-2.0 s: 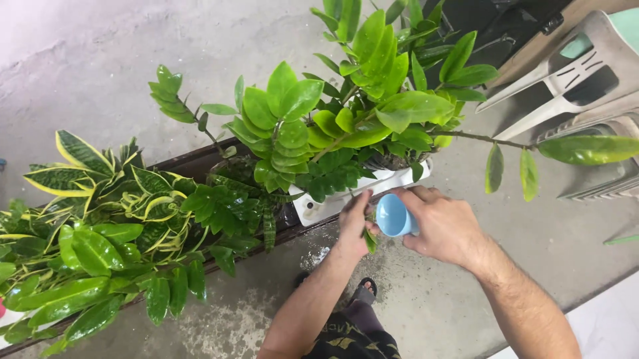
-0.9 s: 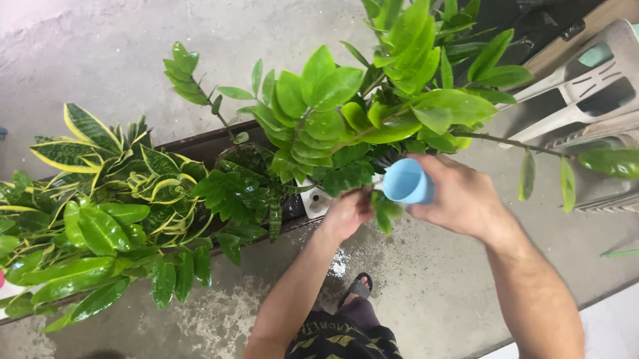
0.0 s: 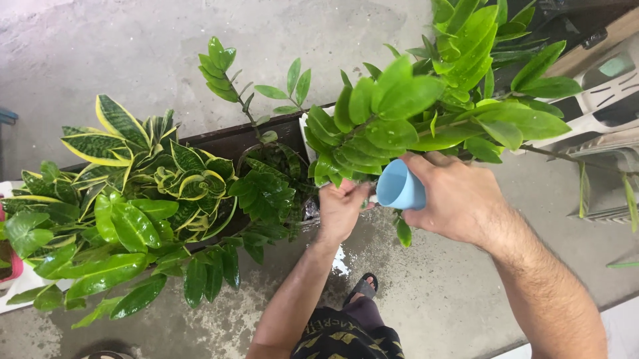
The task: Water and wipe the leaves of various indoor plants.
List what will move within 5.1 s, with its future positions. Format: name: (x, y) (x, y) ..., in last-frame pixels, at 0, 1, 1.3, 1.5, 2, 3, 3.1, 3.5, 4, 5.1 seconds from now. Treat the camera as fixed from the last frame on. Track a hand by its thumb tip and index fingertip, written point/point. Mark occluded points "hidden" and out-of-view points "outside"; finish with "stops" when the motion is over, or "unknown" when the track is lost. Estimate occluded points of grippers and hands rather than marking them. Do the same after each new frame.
light blue plastic cup: (400, 185) (441, 215) (444, 276) (427, 351) (333, 305) outside outside outside outside outside
left hand: (362, 181)/(364, 178) (326, 212)/(333, 198) (258, 320)/(256, 305) outside outside outside outside outside outside outside
right hand: (413, 220)/(403, 151) (437, 230)/(438, 201) (432, 289)/(450, 266) (414, 348)/(433, 328) (324, 320)/(335, 289) outside/(149, 357) outside/(148, 353) outside outside outside

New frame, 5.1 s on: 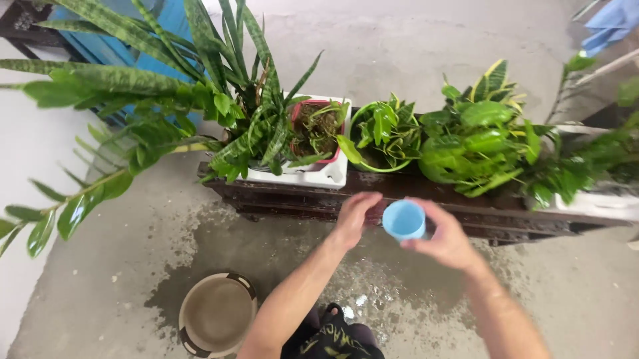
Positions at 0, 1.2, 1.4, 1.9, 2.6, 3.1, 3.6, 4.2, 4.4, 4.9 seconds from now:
light blue plastic cup: (404, 220) (486, 73) (517, 71) (568, 70) (535, 68) (558, 91) (589, 82) (614, 233) (530, 269) (392, 280)
left hand: (375, 196)/(379, 198) (432, 90)/(431, 106) (467, 81)/(469, 96) (508, 91)/(506, 102) (484, 84)/(481, 96) (528, 100)/(527, 113) (530, 138)/(527, 114) (430, 168)/(427, 163) (348, 232)/(342, 226) (252, 341)/(246, 353)
right hand: (403, 245)/(406, 201) (490, 92)/(478, 58) (522, 91)/(508, 56) (568, 91)/(557, 55) (542, 86)/(527, 50) (571, 107)/(548, 72) (571, 105)/(559, 80) (596, 242)/(603, 232) (524, 274)/(545, 257) (389, 287)/(395, 267)

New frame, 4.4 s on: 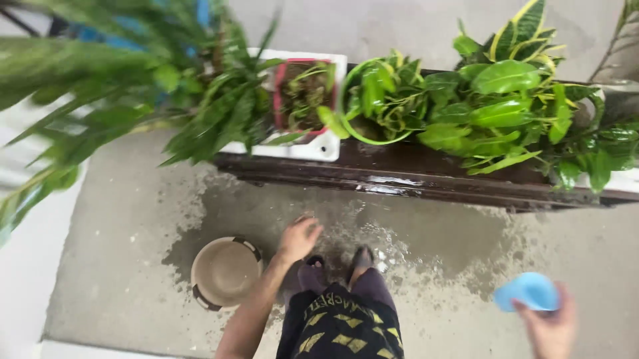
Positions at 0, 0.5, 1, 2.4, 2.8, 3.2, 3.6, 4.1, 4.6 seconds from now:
light blue plastic cup: (527, 293) (370, 280) (287, 284) (260, 253) (296, 276) (334, 229) (305, 56) outside outside
left hand: (321, 228)/(316, 220) (222, 321)/(217, 330) (212, 321)/(206, 320) (236, 288)/(238, 287) (274, 284)/(279, 281) (291, 207)/(303, 197) (301, 60)/(315, 63) (318, 6)/(325, 6) (338, 10)/(349, 26)
right hand: (518, 298)/(549, 282) (365, 287)/(376, 266) (279, 287)/(287, 275) (252, 262)/(266, 243) (287, 292)/(303, 258) (326, 267)/(337, 193) (308, 113)/(288, 23) (335, 26)/outside (361, 25)/outside

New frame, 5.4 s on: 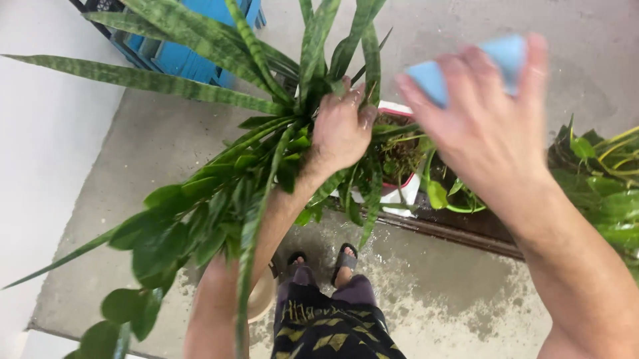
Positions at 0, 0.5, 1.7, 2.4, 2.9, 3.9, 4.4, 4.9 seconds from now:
light blue plastic cup: (467, 74) (459, 256) (306, 279) (264, 297) (290, 284) (427, 329) (450, 217) (520, 194)
left hand: (371, 107)/(362, 87) (292, 257)/(293, 247) (215, 304)/(212, 301) (252, 287)/(249, 283) (252, 305)/(250, 299) (400, 292)/(403, 293) (427, 196)/(432, 197) (477, 173)/(486, 179)
right hand: (439, 102)/(421, 85) (442, 272)/(471, 240) (299, 282)/(312, 271) (269, 291)/(268, 291) (283, 287)/(296, 278) (412, 342)/(438, 316) (441, 223)/(460, 207) (508, 210)/(527, 179)

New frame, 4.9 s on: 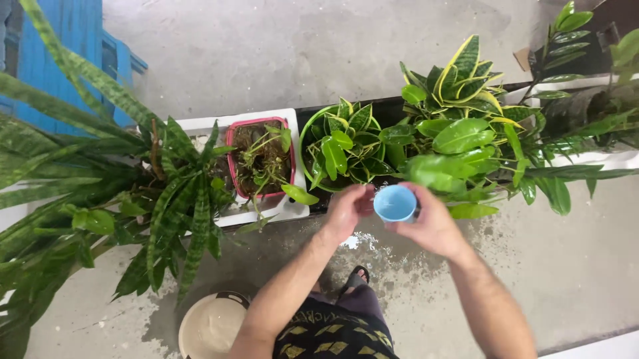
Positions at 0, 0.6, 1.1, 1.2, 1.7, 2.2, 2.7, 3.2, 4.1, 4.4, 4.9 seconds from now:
light blue plastic cup: (395, 204) (408, 129) (416, 124) (422, 110) (446, 194) (359, 296) (304, 318) (235, 327) (228, 296) (210, 318) outside
left hand: (362, 187)/(372, 189) (373, 107)/(369, 127) (378, 115)/(382, 128) (387, 125)/(387, 123) (345, 236)/(347, 225) outside/(218, 357) outside outside (212, 341)/(210, 338) (218, 355)/(218, 353) outside
right hand: (388, 226)/(398, 186) (409, 157)/(406, 104) (409, 150)/(397, 102) (407, 137)/(391, 102) (415, 211)/(401, 187) (352, 310)/(363, 282) (296, 330)/(309, 304) (229, 340)/(236, 316) (222, 308)/(229, 290) (209, 334)/(213, 306) outside

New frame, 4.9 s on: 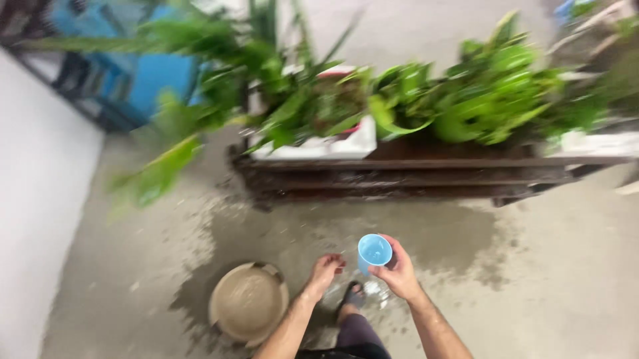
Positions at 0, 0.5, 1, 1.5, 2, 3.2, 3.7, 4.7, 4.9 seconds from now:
light blue plastic cup: (374, 252) (509, 163) (562, 70) (624, 49) (628, 53) outside (517, 293) (380, 313) (323, 305)
left hand: (342, 257)/(346, 257) (471, 141)/(480, 152) (496, 78)/(500, 90) (549, 64)/(554, 74) (554, 71)/(556, 83) (552, 92)/(532, 94) (436, 252)/(432, 245) outside outside
right hand: (370, 268)/(379, 236) (504, 191)/(515, 143) (554, 92)/(560, 53) (619, 74)/(620, 33) (628, 75)/(626, 33) outside (507, 298)/(527, 289) (371, 320)/(381, 302) (316, 314)/(328, 290)

